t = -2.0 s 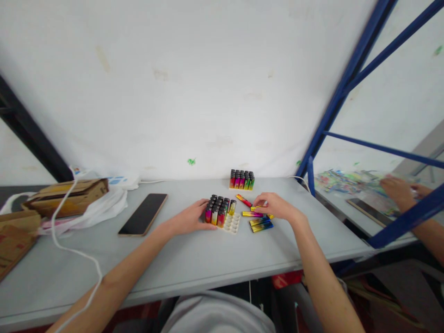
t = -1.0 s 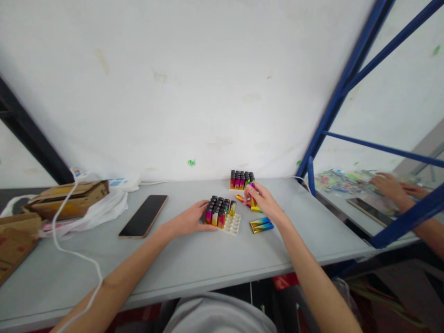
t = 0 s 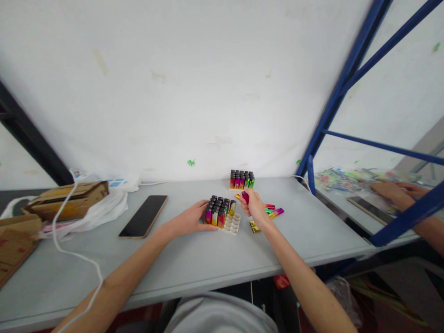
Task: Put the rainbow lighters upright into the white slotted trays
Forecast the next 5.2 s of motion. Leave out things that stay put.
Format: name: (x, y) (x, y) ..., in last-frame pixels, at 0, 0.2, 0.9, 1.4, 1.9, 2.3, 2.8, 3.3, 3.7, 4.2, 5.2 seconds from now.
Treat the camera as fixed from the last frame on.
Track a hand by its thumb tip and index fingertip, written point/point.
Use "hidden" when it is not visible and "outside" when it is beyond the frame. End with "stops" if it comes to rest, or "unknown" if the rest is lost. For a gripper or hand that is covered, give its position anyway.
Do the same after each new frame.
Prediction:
purple-yellow lighter: (246, 197) (245, 198) (236, 213) (232, 209) (231, 210) (231, 210) (231, 210) (231, 210) (231, 210) (231, 210) hidden
red-yellow lighter: (239, 197) (239, 197) (239, 197) (239, 197) (239, 197) (242, 201) (247, 195) (238, 197) (240, 200) (241, 200) (229, 214)
right hand: (242, 186)/(246, 202) (241, 187)/(246, 202) (232, 205)/(235, 208) (230, 211)/(236, 212) (249, 205)/(250, 201) (249, 203)/(250, 203) (253, 183)/(251, 183) (230, 193)/(237, 204) (234, 196)/(242, 207) (233, 196)/(241, 206) (229, 212)/(230, 211)

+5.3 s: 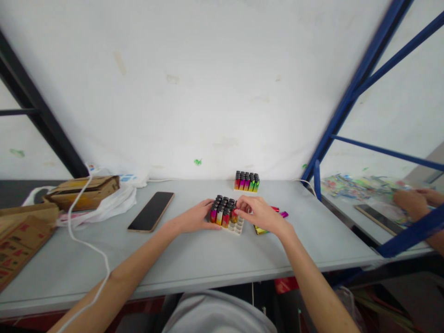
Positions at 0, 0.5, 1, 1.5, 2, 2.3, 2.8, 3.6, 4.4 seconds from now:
red-yellow lighter: (275, 209) (275, 209) (275, 209) (275, 209) (275, 209) (270, 206) (271, 194) (257, 193) (248, 199)
right hand: (235, 211)/(237, 212) (234, 211)/(232, 209) (238, 212)/(240, 210) (242, 210)/(241, 207) (281, 208)/(276, 203) (277, 211)/(274, 207) (274, 192)/(273, 189) (244, 187)/(249, 201) (235, 196)/(239, 205)

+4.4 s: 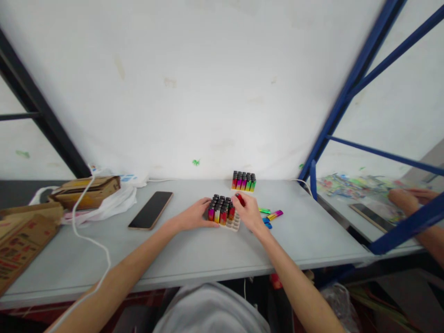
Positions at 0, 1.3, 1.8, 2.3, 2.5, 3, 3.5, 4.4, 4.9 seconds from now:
red-yellow lighter: (241, 199) (231, 216) stops
blue-yellow lighter: (268, 226) (268, 226) (268, 226) (259, 225) (259, 224) (254, 215) (253, 213) (243, 193) (241, 192)
blue-yellow lighter: (266, 220) (266, 220) (266, 220) (266, 220) (266, 220) (252, 210) stops
right hand: (231, 196)/(235, 205) (230, 213)/(236, 216) (233, 221)/(244, 225) (265, 228)/(261, 220) (264, 226)/(259, 217) (260, 219)/(259, 214) (257, 215)/(257, 213) (243, 187)/(243, 188) (237, 186)/(238, 192)

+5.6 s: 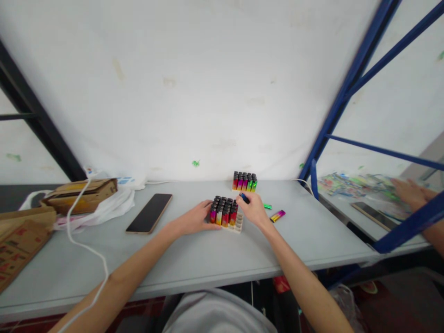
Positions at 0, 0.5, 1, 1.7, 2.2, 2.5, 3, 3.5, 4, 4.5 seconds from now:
blue-yellow lighter: (245, 198) (246, 198) (236, 204) (230, 219) stops
green-yellow lighter: (267, 206) (267, 206) hidden hidden hidden hidden (261, 204) (262, 195) (259, 186) (254, 194)
right hand: (237, 197)/(244, 205) (237, 196)/(244, 205) (235, 198)/(232, 203) (235, 214)/(234, 211) (234, 220)/(236, 218) (235, 220)/(242, 219) (271, 206)/(270, 205) (264, 196)/(265, 193) (257, 178)/(256, 185) (246, 191)/(251, 201)

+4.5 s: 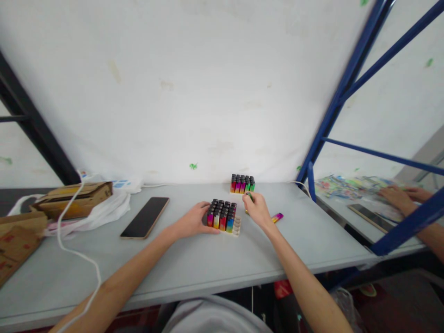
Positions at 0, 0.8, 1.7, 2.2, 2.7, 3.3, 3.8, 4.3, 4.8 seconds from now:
blue-yellow lighter: (248, 213) hidden hidden (255, 216) (248, 197) (247, 196) (248, 197) (248, 198) (245, 199)
green-yellow lighter: (251, 197) (246, 194) (237, 213) stops
right hand: (243, 194)/(248, 204) (237, 193)/(237, 200) (234, 212)/(241, 219) (250, 213)/(251, 209) (247, 198)/(248, 197) (244, 187)/(242, 190) (244, 186)/(249, 203) (244, 188)/(248, 204) (241, 190)/(238, 194)

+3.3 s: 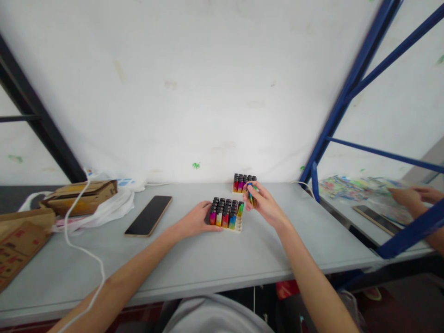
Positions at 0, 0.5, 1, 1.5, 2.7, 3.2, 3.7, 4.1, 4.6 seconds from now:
blue-yellow lighter: (251, 195) (252, 196) (251, 198) (248, 198) (240, 213) stops
purple-yellow lighter: (280, 219) (280, 219) (280, 219) hidden hidden (279, 219) (264, 203) (253, 194) (251, 196)
right hand: (248, 187)/(246, 189) (248, 186)/(252, 203) (248, 187)/(251, 203) (245, 189)/(241, 193) (240, 210)/(248, 213) (283, 225)/(278, 217) (261, 203)/(264, 205) (253, 187)/(249, 191) (241, 191)/(249, 203)

